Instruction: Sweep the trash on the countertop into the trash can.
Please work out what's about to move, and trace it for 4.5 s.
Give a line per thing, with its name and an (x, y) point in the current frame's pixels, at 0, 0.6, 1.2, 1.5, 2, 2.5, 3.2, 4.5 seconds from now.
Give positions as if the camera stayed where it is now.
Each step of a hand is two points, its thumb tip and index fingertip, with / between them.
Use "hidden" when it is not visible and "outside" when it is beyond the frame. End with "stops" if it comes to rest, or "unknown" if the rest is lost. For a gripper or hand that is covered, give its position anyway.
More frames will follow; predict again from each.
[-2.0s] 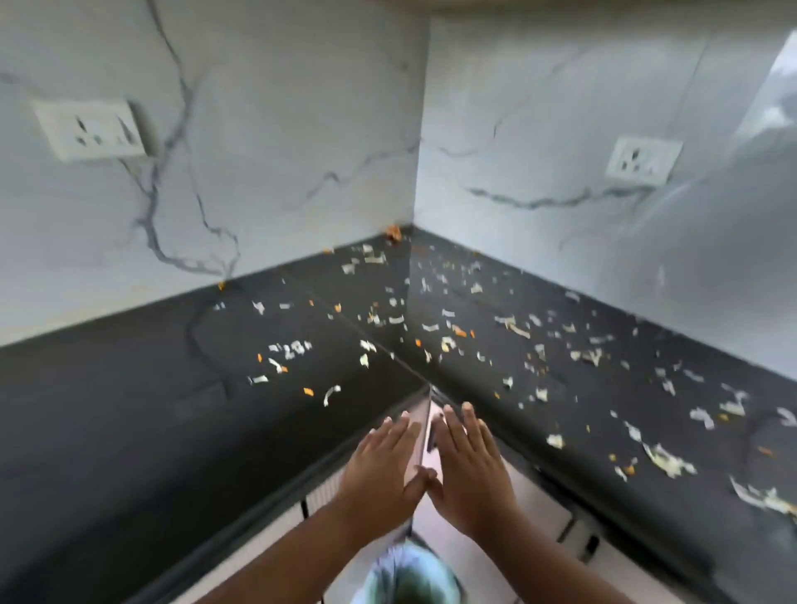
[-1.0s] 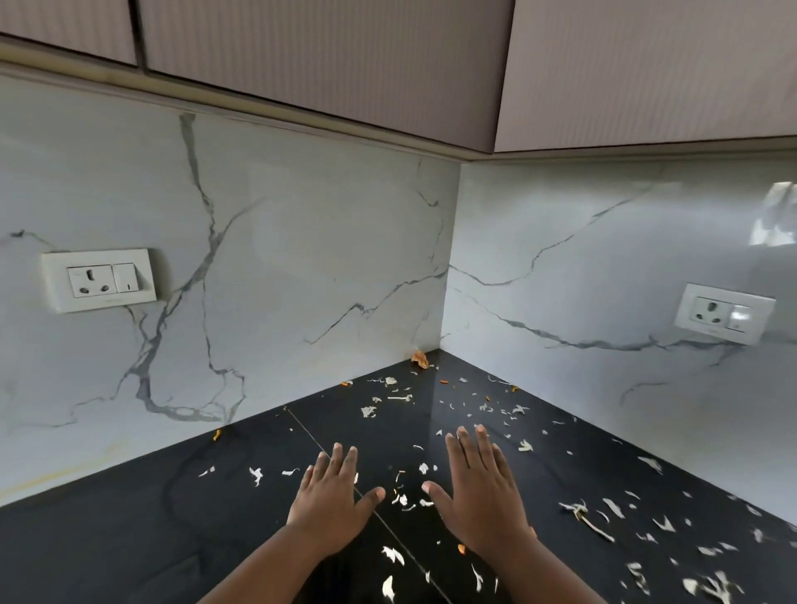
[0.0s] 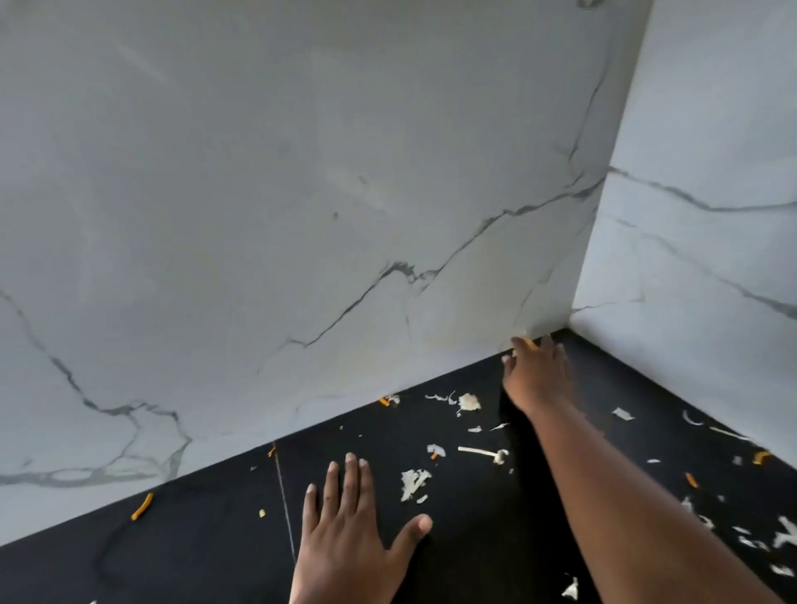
orange peel chunk: (528, 342) (544, 444) outside hidden hidden hidden hidden hidden
left hand: (425, 518)/(358, 440) (414, 512)/(369, 455) outside unknown
right hand: (510, 360)/(516, 348) (548, 464)/(544, 418) outside unknown

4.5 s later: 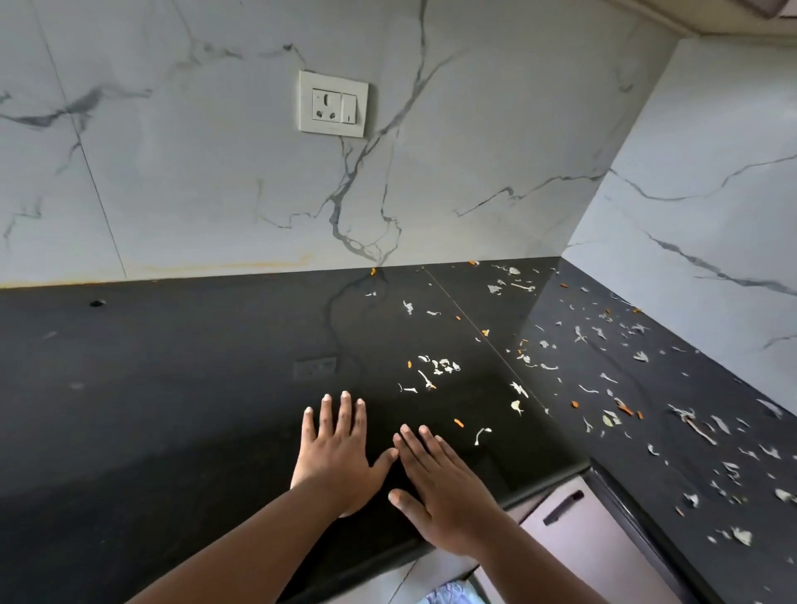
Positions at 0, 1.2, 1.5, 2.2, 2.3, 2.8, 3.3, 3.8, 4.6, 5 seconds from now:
white and orange vegetable scraps: (517, 374) (513, 357) (522, 361) (523, 362) (521, 361) (521, 361) (516, 358) (515, 359) (511, 351) (511, 350)
left hand: (392, 447)/(359, 393) (387, 396)/(370, 358) (387, 398)/(370, 359) (385, 398)/(367, 360) (393, 397)/(367, 359) (431, 370)/(375, 335) (456, 351)/(394, 322) (510, 346)/(459, 324) (422, 289)/(390, 264) (473, 293)/(460, 279)
right hand: (394, 487)/(402, 450) (462, 386)/(474, 350) (477, 372)/(486, 358) (505, 412)/(506, 389) (507, 420)/(502, 392) (492, 418)/(507, 387) (492, 417)/(505, 381) (495, 416)/(510, 378) (431, 356)/(426, 344) (431, 354)/(426, 342)

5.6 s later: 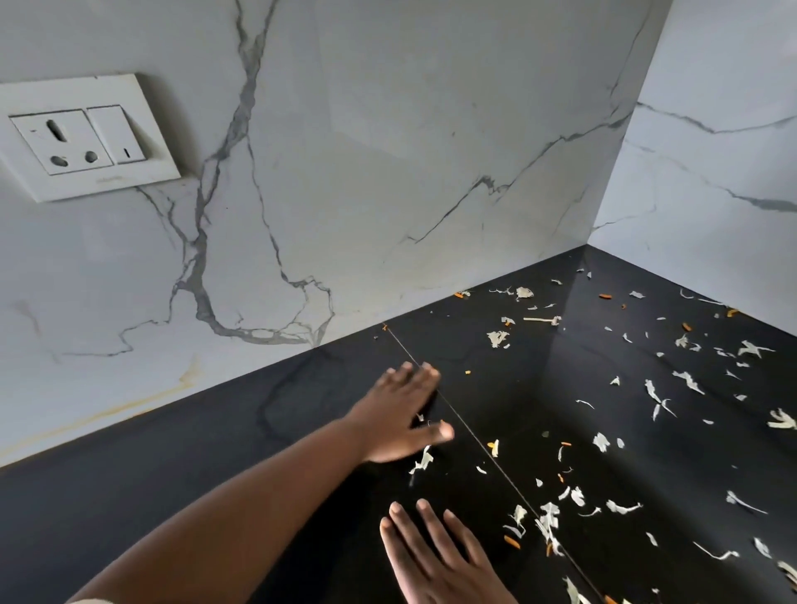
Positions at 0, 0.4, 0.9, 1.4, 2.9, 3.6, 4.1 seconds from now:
white and orange vegetable scraps: (548, 504) (551, 512) (549, 502) (532, 440) (555, 480) (565, 506) (549, 447)
left hand: (452, 427)/(434, 366) (350, 426)/(310, 394) (346, 414)/(314, 383) (344, 414)/(310, 381) (348, 416)/(315, 386) stops
right hand: (401, 550)/(389, 516) outside/(402, 547) (382, 456)/(445, 397) (342, 354)/(369, 324) outside/(477, 534) outside/(672, 536) (525, 436)/(595, 397)

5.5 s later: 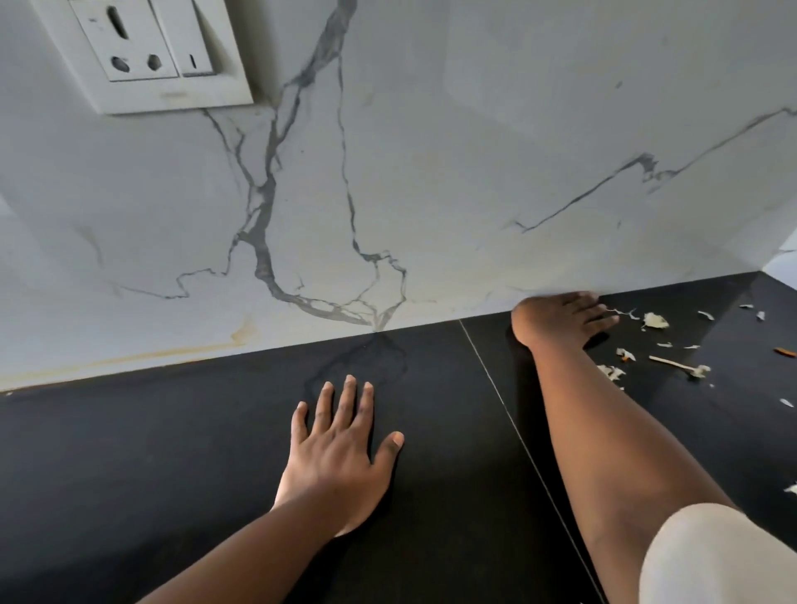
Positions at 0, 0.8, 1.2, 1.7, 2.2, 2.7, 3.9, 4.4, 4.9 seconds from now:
white and orange vegetable scraps: (648, 355) (722, 595) (721, 555) (721, 555) (689, 599) outside outside stops
left hand: (396, 427)/(365, 371) (397, 426)/(367, 376) (396, 424)/(365, 374) (395, 425)/(364, 372) (396, 428)/(366, 376) (396, 433)/(369, 385) outside (722, 593)/(590, 444) (644, 466)/(567, 378)
right hand: (535, 308)/(577, 294) (592, 498)/(584, 474) (470, 383)/(506, 348) (464, 322)/(539, 315) (519, 447)/(627, 440) outside outside outside (634, 320)/(651, 302)

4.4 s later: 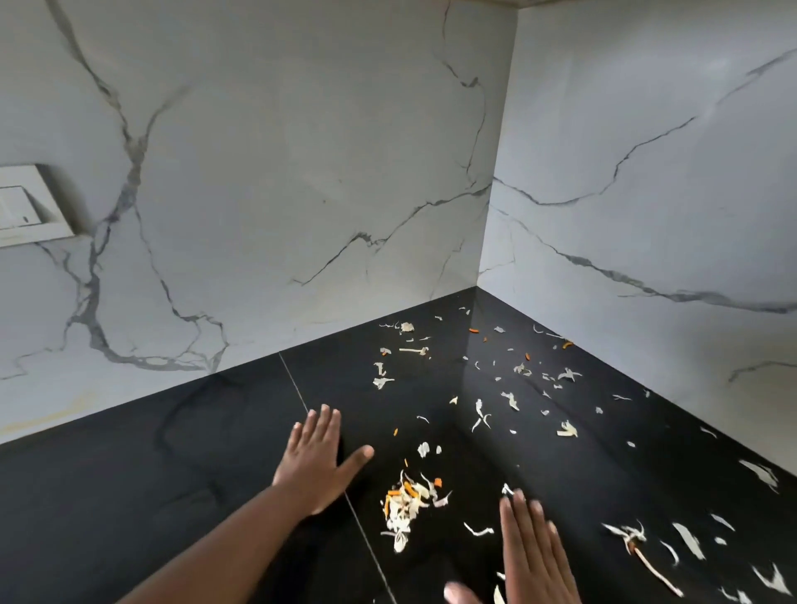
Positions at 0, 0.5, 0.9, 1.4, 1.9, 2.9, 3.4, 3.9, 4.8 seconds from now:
white and orange vegetable scraps: (408, 501) (408, 501) (391, 365) (402, 452) (410, 458) stops
left hand: (370, 446)/(334, 401) (367, 406)/(336, 371) (366, 407)/(339, 373) (347, 403)/(339, 370) (340, 401)/(338, 369) (338, 405)/(340, 374) (341, 401)/(341, 370) (342, 400)/(343, 368) (357, 382)/(352, 351)
right hand: (461, 566)/(488, 523) (381, 328)/(397, 316) (378, 340)/(373, 333) (391, 433)/(372, 433) (358, 348)/(361, 331) (358, 481)/(356, 478) (376, 400)/(382, 406) (459, 335)/(470, 322) (438, 304)/(455, 302)

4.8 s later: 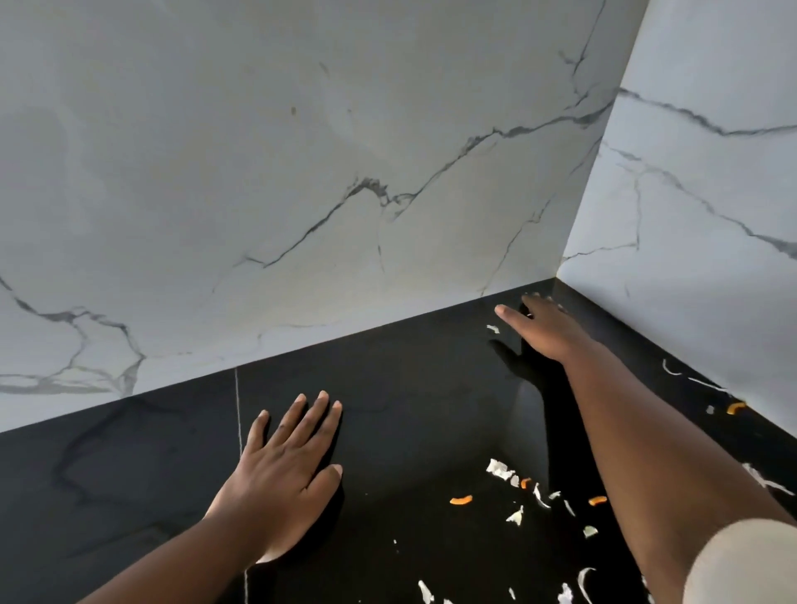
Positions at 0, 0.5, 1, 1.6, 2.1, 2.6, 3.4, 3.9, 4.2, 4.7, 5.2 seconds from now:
white and orange vegetable scraps: (517, 498) (476, 559) outside outside outside outside outside outside outside hidden hidden
left hand: (331, 465)/(336, 391) (331, 463)/(338, 392) (330, 460)/(337, 390) (333, 464)/(343, 386) (333, 463)/(339, 391) (330, 463)/(335, 392) (335, 450)/(336, 393) (334, 451)/(334, 395) (333, 452)/(337, 397) (318, 526)/(330, 454) outside/(286, 564)
right hand: (495, 307)/(520, 302) (446, 593)/(395, 507) (548, 379)/(565, 331) (496, 299)/(527, 289) (482, 600)/(440, 459) (656, 405)/(659, 371) (667, 524)/(629, 450) (464, 574)/(485, 453) outside/(427, 559) outside outside

